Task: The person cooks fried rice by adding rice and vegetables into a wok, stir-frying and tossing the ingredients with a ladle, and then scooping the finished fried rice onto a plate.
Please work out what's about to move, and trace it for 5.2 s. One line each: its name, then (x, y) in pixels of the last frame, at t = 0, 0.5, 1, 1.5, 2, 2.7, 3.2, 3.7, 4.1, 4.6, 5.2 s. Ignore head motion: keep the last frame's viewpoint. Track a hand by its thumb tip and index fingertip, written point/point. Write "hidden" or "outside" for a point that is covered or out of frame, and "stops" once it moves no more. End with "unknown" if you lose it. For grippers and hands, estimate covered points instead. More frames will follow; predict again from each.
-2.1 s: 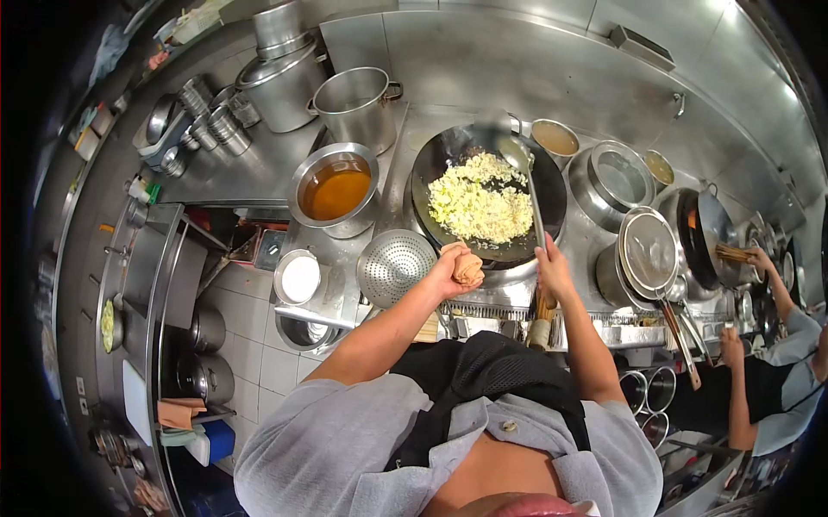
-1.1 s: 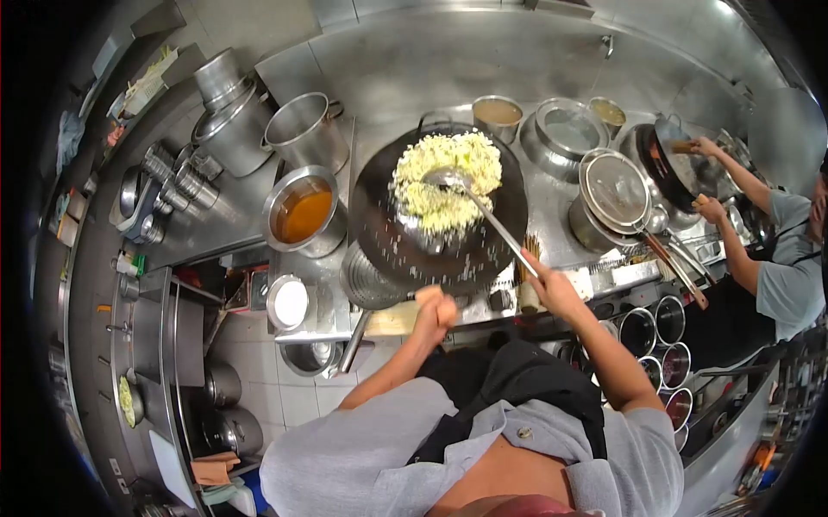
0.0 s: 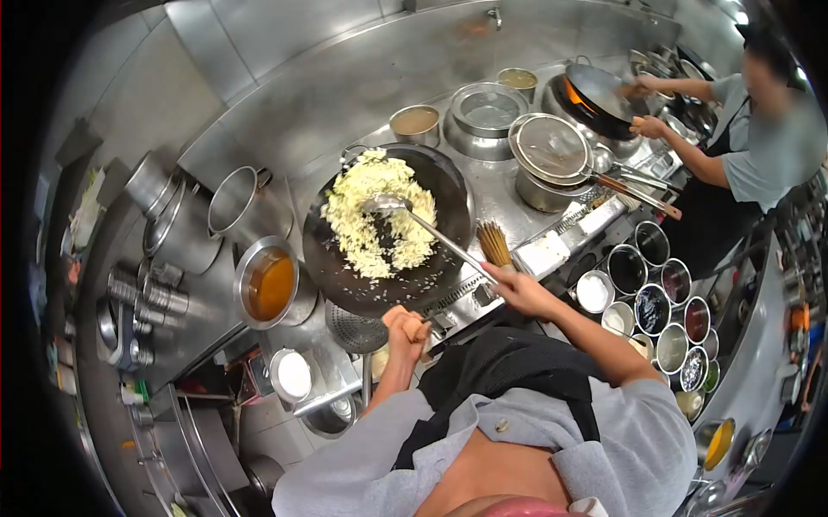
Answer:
black wok: (386, 230) (394, 209) (395, 204) (389, 207) (389, 207) (389, 207) (389, 205) (387, 213) (387, 219) (392, 234) (385, 207)
long steel ladle with wooden grip: (442, 239) (440, 237) (454, 233) (526, 236) (533, 242) (533, 242) (530, 234) (462, 265) (462, 257) (448, 231) (446, 202)
folded orange cloth: (409, 324) (394, 279) (385, 282) (385, 316) (359, 365) (382, 323) (391, 273) (406, 283) (399, 294) (416, 327) (406, 276)
fried rice with vegetables: (376, 213) (391, 220) (394, 217) (391, 213) (391, 213) (391, 213) (391, 213) (391, 243) (381, 225) (379, 202) (388, 216)
left hand: (404, 303)/(404, 304) (390, 260)/(393, 267) (385, 264)/(396, 267) (388, 306)/(404, 299) (364, 358)/(363, 349) (383, 312)/(384, 307) (381, 250)/(386, 254) (396, 270)/(398, 271) (392, 283)/(395, 287) (411, 307)/(413, 306) (398, 261)/(404, 264)
right hand: (493, 286)/(483, 261) (493, 311)/(493, 279) (493, 318)/(498, 283) (537, 288)/(547, 261) (501, 323)/(499, 321) (528, 301)/(527, 302) (542, 285)/(544, 273) (533, 296)/(513, 271) (536, 303)/(519, 275) (507, 282)/(494, 257) (490, 282)/(482, 255)

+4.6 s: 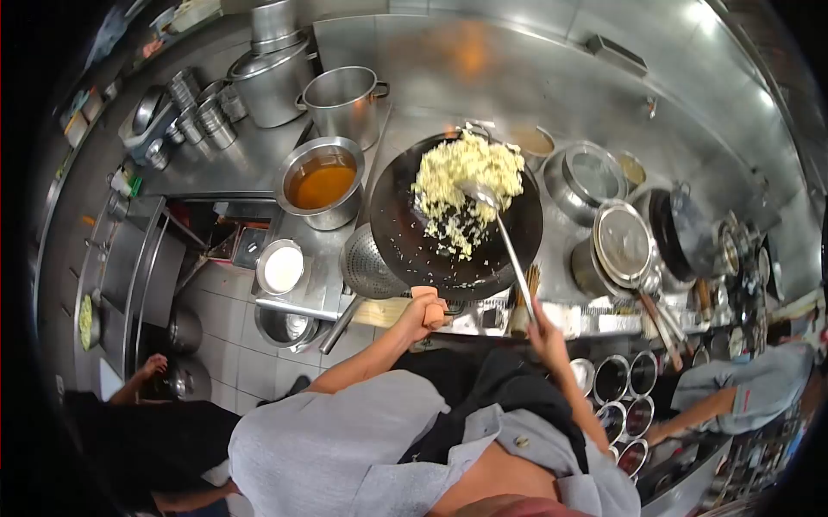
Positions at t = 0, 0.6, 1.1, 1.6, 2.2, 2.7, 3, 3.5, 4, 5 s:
black wok: (457, 216) (465, 190) (468, 187) (465, 189) (466, 196) (457, 205) (452, 221) (451, 217) (454, 213) (463, 200)
long steel ladle with wooden grip: (510, 248) (527, 225) (531, 225) (508, 261) (509, 255) (516, 293) (515, 262) (503, 269) (505, 281) (506, 280)
folded orange cloth: (430, 306) (449, 259) (447, 257) (454, 250) (452, 261) (437, 281) (423, 315) (420, 308) (423, 294) (441, 266)
fried rice with vegetables: (467, 184) (461, 199) (462, 198) (466, 201) (466, 213) (457, 220) (471, 181) (459, 192) (457, 202) (457, 213)
left hand: (438, 287)/(440, 287) (452, 242)/(455, 248) (452, 245)/(455, 247) (454, 237)/(456, 244) (453, 252)/(455, 254) (444, 260)/(443, 261) (432, 295)/(435, 293) (434, 287)/(433, 288) (432, 279)/(435, 279) (439, 255)/(440, 258)
right hand: (529, 323)/(534, 296) (520, 313)/(527, 288) (526, 272)/(531, 256) (539, 309)/(536, 284) (541, 311)/(541, 284) (559, 354)/(558, 325) (536, 323)/(541, 293) (528, 332)/(530, 302) (535, 346)/(538, 317) (541, 342)/(542, 312)

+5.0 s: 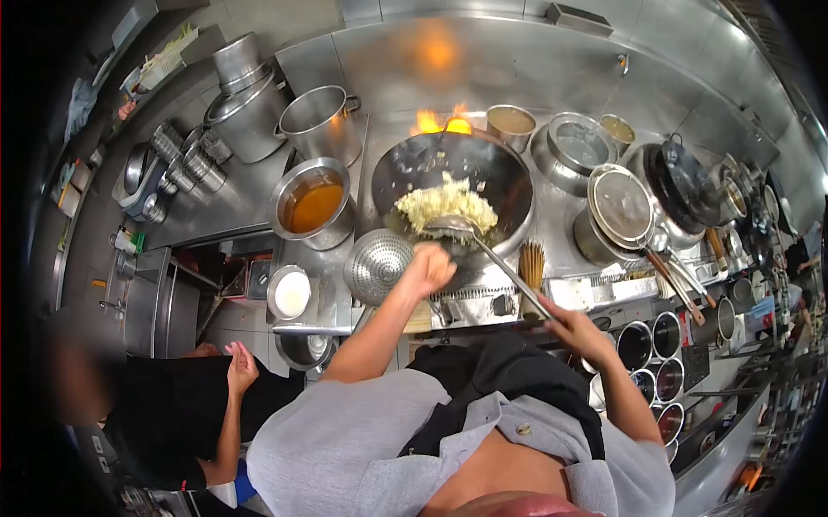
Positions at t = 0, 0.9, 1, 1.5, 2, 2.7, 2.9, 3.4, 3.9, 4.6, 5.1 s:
black wok: (452, 194) (445, 211) (444, 207) (448, 195) (445, 212) (452, 191) (448, 213) (447, 208) (457, 185) (469, 203) (468, 203)
long steel ladle with wooden grip: (502, 265) (512, 234) (518, 256) (500, 249) (507, 232) (505, 257) (499, 241) (489, 234) (559, 239) (515, 276) (515, 276)
folded orange cloth: (437, 262) (434, 300) (426, 296) (433, 273) (434, 301) (444, 258) (434, 309) (433, 301) (423, 266) (442, 289) (436, 288)
fried rice with vegetables: (446, 208) (454, 169) (453, 172) (444, 193) (453, 171) (448, 208) (448, 177) (443, 177) (439, 181) (478, 216) (477, 217)
left hand: (433, 253)/(435, 255) (438, 279)/(439, 281) (432, 272)/(433, 275) (436, 263)/(437, 264) (442, 279)/(441, 282) (443, 246)/(444, 247) (441, 286)/(441, 288) (441, 280)/(441, 279) (429, 256)/(431, 255) (450, 276)/(449, 275) (445, 281)/(447, 276)
right hand: (546, 321)/(542, 291) (545, 295)/(542, 267) (560, 313)/(555, 282) (539, 312)/(538, 282) (539, 300)/(538, 271) (543, 304)/(536, 275) (533, 297)/(528, 268) (520, 286)/(516, 257) (568, 264)/(567, 251) (517, 337)/(519, 327) (525, 337)/(537, 332)

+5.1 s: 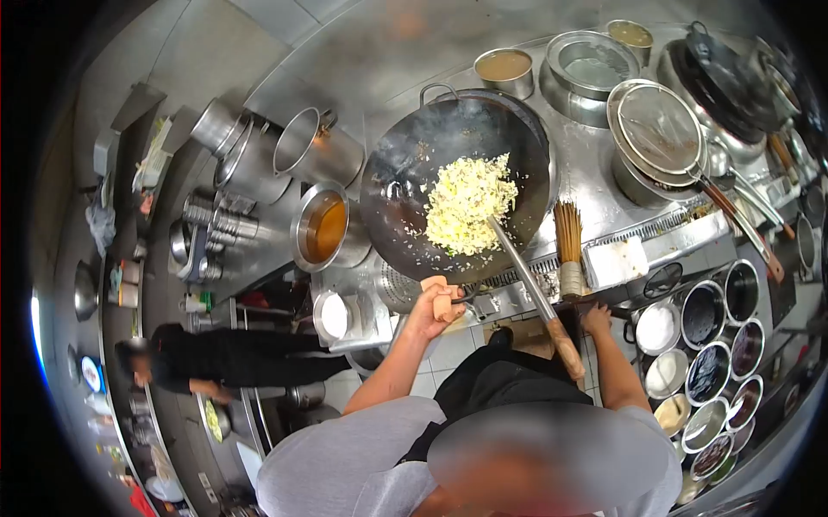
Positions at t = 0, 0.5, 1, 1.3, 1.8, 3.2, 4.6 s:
black wok: (453, 191) (444, 201) (534, 436) outside outside outside outside
long steel ladle with wooden grip: (520, 269) (480, 294) outside outside outside outside outside
folded orange cloth: (440, 299) (413, 291) (424, 441) outside outside (434, 514) outside
fried rice with vegetables: (468, 204) (449, 223) (516, 470) outside outside outside outside
left hand: (447, 289)/(451, 281) (421, 283)/(427, 281) (438, 443)/(443, 440) outside outside outside outside
right hand: (579, 312)/(594, 302) (477, 322)/(468, 315) outside outside outside outside outside

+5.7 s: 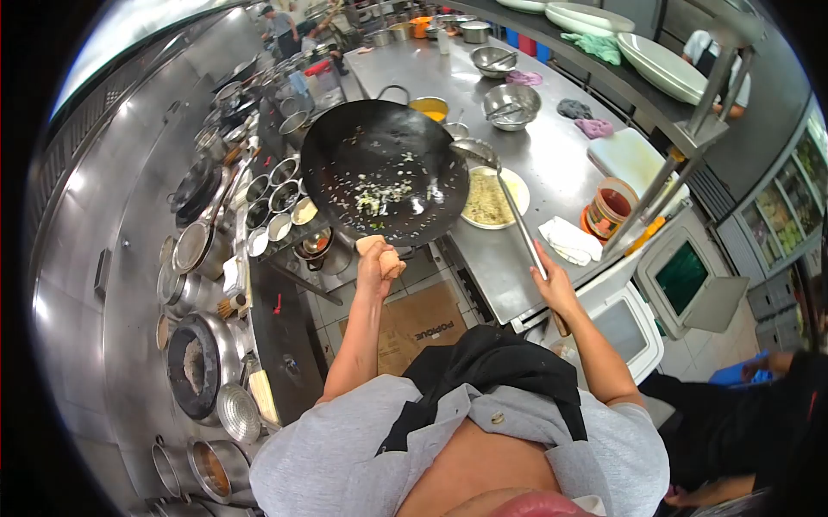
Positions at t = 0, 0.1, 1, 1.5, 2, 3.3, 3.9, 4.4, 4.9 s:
black wok: (384, 173) (387, 170) (401, 139) (393, 131) (368, 154) (187, 365) (181, 361) stops
long steel ladle with wooden grip: (514, 209) (507, 193) (503, 214) (491, 172) (445, 184) (141, 300) (149, 314) (152, 303) (156, 273)
folded orange cloth: (382, 256) (379, 255) (375, 224) (382, 223) (348, 241) (204, 383) (219, 369) (193, 375) (221, 366)
left hand: (385, 243)/(384, 242) (386, 241)/(384, 239) (382, 212)/(383, 211) (385, 210)/(390, 209) (351, 230)/(354, 227) (198, 379)/(200, 378) (211, 374)/(218, 374) (186, 371)/(193, 375) (213, 360)/(222, 365)
right hand: (534, 264)/(539, 235) (523, 244)/(527, 215) (551, 249)/(539, 223) (534, 224)/(524, 194) (492, 257)/(490, 225) (160, 302)/(159, 299) (147, 308)/(147, 305) (163, 290)/(162, 289) (154, 265)/(156, 272)

